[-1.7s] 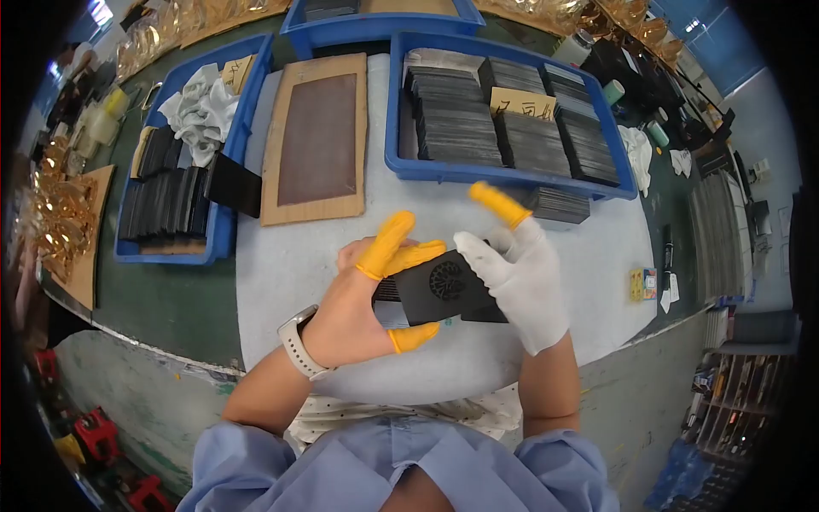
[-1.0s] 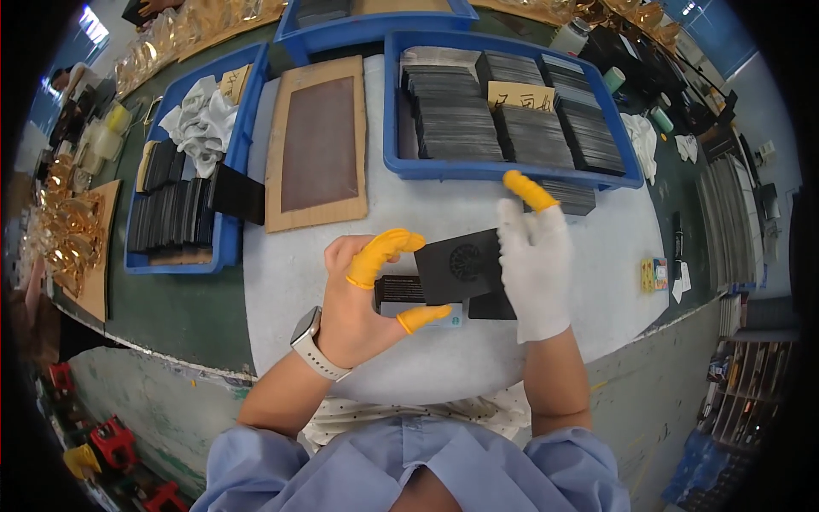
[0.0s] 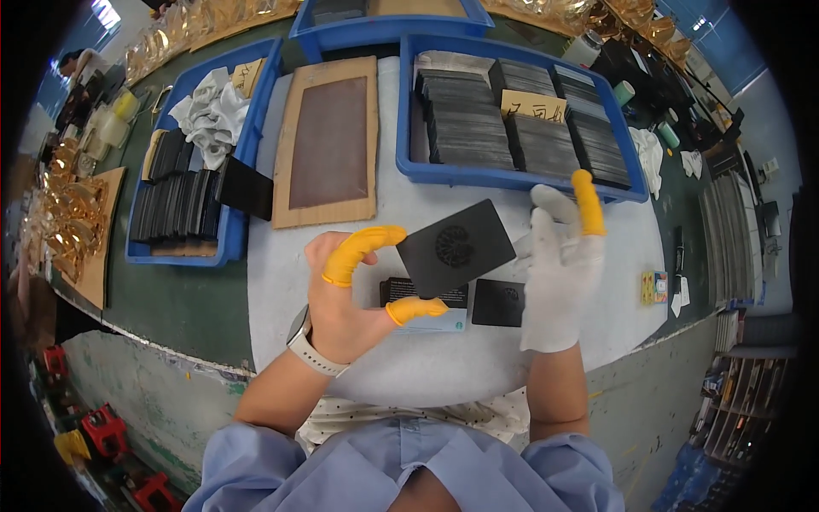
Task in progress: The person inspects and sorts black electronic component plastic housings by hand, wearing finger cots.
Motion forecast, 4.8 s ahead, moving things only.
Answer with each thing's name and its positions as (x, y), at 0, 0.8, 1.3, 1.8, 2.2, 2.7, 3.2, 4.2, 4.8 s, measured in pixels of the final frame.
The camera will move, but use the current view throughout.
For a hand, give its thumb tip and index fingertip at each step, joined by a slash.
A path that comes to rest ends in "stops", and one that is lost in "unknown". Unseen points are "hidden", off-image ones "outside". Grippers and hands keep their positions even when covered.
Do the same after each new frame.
black card with round emblem: (456, 247) (460, 248) (468, 260) (565, 248) (569, 306) (547, 307) (547, 307) (547, 307) hidden
black card with round emblem: (500, 303) (500, 303) (500, 303) (500, 303) (500, 303) (500, 303) (548, 304) (564, 310) (557, 301)
left hand: (426, 303)/(389, 233) (425, 301)/(384, 225) (428, 309)/(397, 225) (430, 328)/(436, 255) (424, 338)/(439, 267) (416, 340)/(420, 251) (413, 336)/(426, 259) (400, 333)/(414, 268) (402, 333)/(412, 269)
right hand: (525, 212)/(554, 177) (534, 213)/(534, 192) (519, 213)/(539, 186) (602, 222)/(624, 211) (600, 286)/(612, 277) (523, 324)/(538, 267) (535, 323)/(551, 269) (569, 338)/(589, 251) (570, 330)/(598, 242)

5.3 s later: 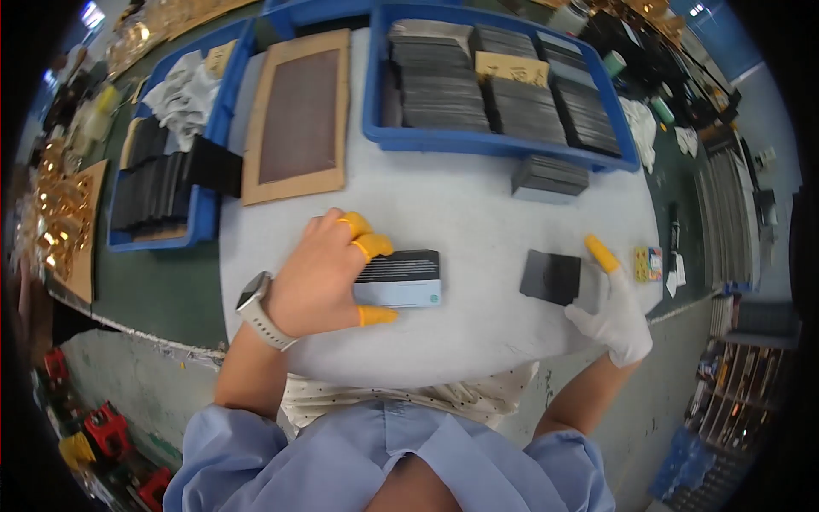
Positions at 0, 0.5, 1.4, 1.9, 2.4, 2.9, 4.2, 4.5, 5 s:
black card with round emblem: (398, 280) (403, 286) (400, 255) (400, 271) (405, 197) (421, 263) (421, 235) (423, 219) (419, 220)
left hand: (377, 303)/(380, 245) (379, 309)/(377, 247) (384, 285)/(358, 185) (390, 297)/(367, 192) (408, 279)/(332, 154) (405, 307)/(378, 202) (395, 279)/(344, 167) (389, 272)/(334, 172) (390, 274)/(328, 171)
right hand: (570, 303)/(587, 236) (482, 268)/(478, 208) (430, 183)/(439, 147) (426, 193)/(440, 152) (427, 179)/(449, 136) (419, 195)/(456, 137) (455, 175)/(460, 130) (430, 179)/(475, 125) (506, 155)/(512, 137)

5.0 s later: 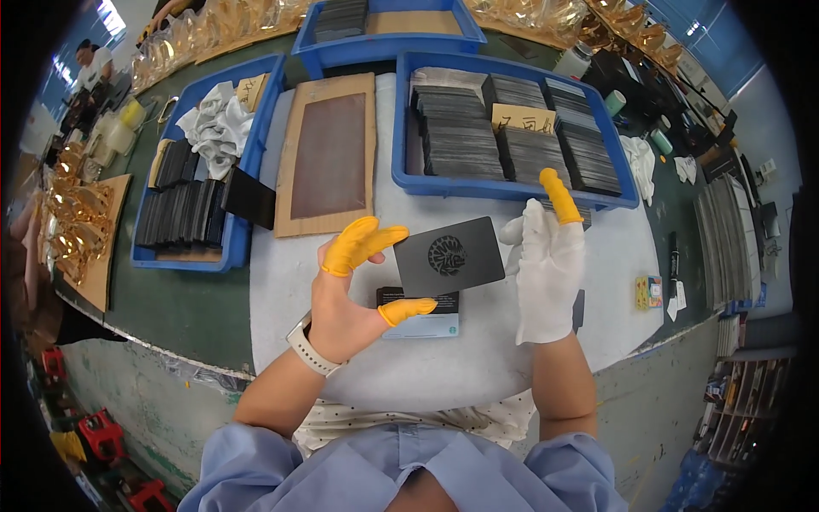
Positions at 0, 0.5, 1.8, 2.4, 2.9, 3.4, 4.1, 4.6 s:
black card with round emblem: (449, 259) (456, 268) (463, 280) (559, 320) (557, 315) (572, 315) stops
black card with round emblem: (422, 317) (422, 317) (422, 317) (422, 317) (422, 317) (417, 307) (413, 288) (426, 259)
left hand: (418, 304)/(370, 213) (423, 315)/(386, 224) (427, 327)/(396, 233) (402, 337)/(409, 273) (399, 330)/(402, 281) (403, 330)/(399, 271) (407, 316)/(390, 233) (422, 313)/(371, 209)
right hand: (519, 203)/(523, 186) (521, 204)/(519, 180) (487, 210)/(510, 181) (583, 279)/(598, 263) (578, 268)/(589, 256) (461, 251)/(483, 208) (479, 211)/(490, 183) (467, 235)/(479, 206)

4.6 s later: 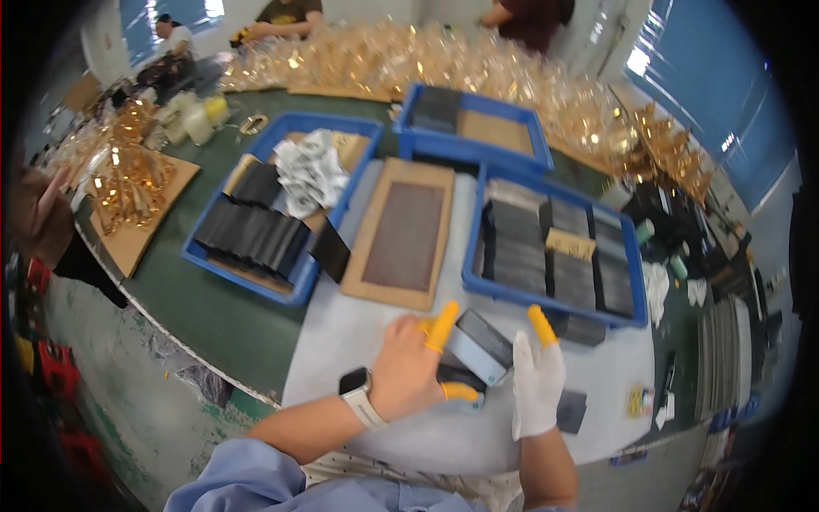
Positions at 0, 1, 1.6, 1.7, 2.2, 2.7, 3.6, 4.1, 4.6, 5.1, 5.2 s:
black card with round emblem: (480, 347) (501, 365) hidden (41, 346) (481, 352) (483, 382) (496, 366) (485, 377) (479, 311) (491, 329) (492, 331)
left hand: (460, 389)/(445, 299) (463, 416)/(475, 332) unknown
right hand: (509, 335)/(521, 314) (459, 280)/(469, 272) (427, 292)/(439, 285) (483, 307)/(494, 301) (457, 358)/(490, 299) (489, 332)/(518, 295) (510, 335)/(521, 306) (509, 328)/(507, 312) (524, 351)/(497, 325) (558, 323)/(556, 289) (527, 326)/(541, 289)

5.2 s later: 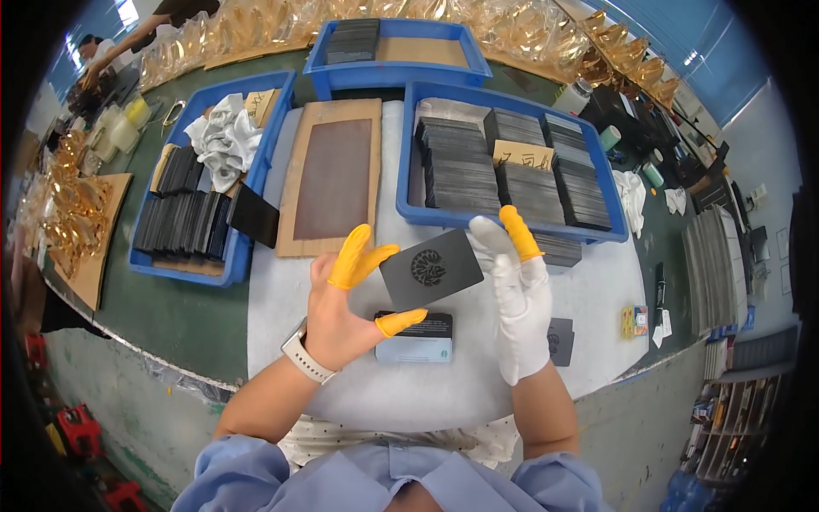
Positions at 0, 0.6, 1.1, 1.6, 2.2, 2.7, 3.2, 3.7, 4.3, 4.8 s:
black card with round emblem: (431, 269) (446, 288) (447, 298) (437, 267) (452, 340) (439, 323) (419, 288) (433, 284) (453, 302) (439, 274)
left hand: (407, 310)/(361, 218) (414, 322)/(388, 230) (415, 325)/(392, 237) (420, 320)/(373, 226) (438, 375)/(434, 288) (432, 359)/(421, 272) (419, 324)/(376, 240) (424, 334)/(381, 246) (415, 330)/(403, 270) (410, 310)/(373, 258)
right hand: (478, 255)/(491, 206) (491, 239)/(506, 207) (467, 253)/(488, 214) (465, 250)/(482, 214) (489, 235)/(507, 208) (436, 274)/(447, 233) (460, 254)/(474, 223) (458, 257)/(464, 224) (481, 241)/(485, 222) (424, 317)/(399, 279)

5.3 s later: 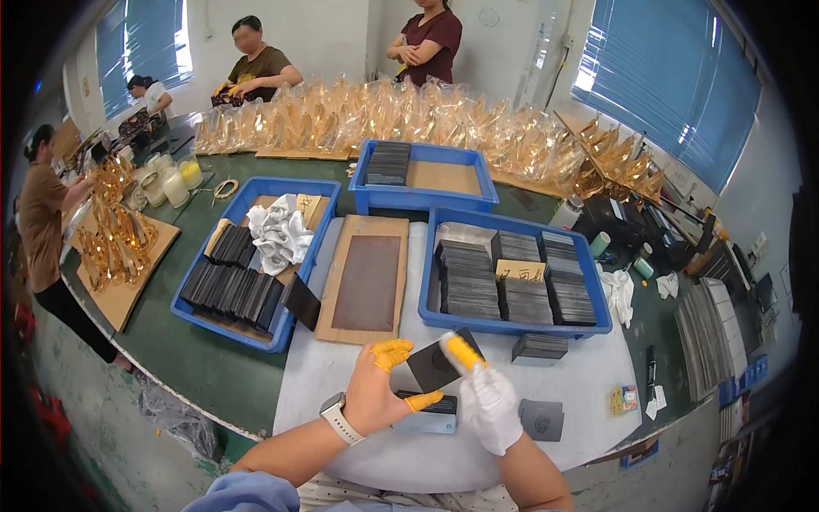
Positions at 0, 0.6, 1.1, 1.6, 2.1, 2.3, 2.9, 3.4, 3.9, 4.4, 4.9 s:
black card with round emblem: (444, 361) (453, 378) (456, 380) (462, 385) (447, 361) (443, 363) (457, 380) (450, 375) (453, 371) (458, 378) (457, 391)
left hand: (426, 390)/(403, 346) (431, 404)/(418, 359) (433, 405)/(418, 362) (437, 409)/(424, 364) (427, 392)/(404, 348) (427, 393)/(404, 346) (431, 406)/(420, 358) (429, 399)/(416, 351) (428, 396)/(414, 348) (429, 401)/(421, 354) (435, 405)/(429, 358)
right hand: (468, 364)/(451, 364) (443, 361)/(465, 325) (502, 332)/(510, 316) (494, 334)/(505, 316) (443, 381)/(428, 378) (525, 336)/(502, 323) (515, 328)/(514, 316) (468, 346)/(482, 322) (494, 334)/(507, 315) (500, 331)/(506, 316) (446, 362)/(460, 339)

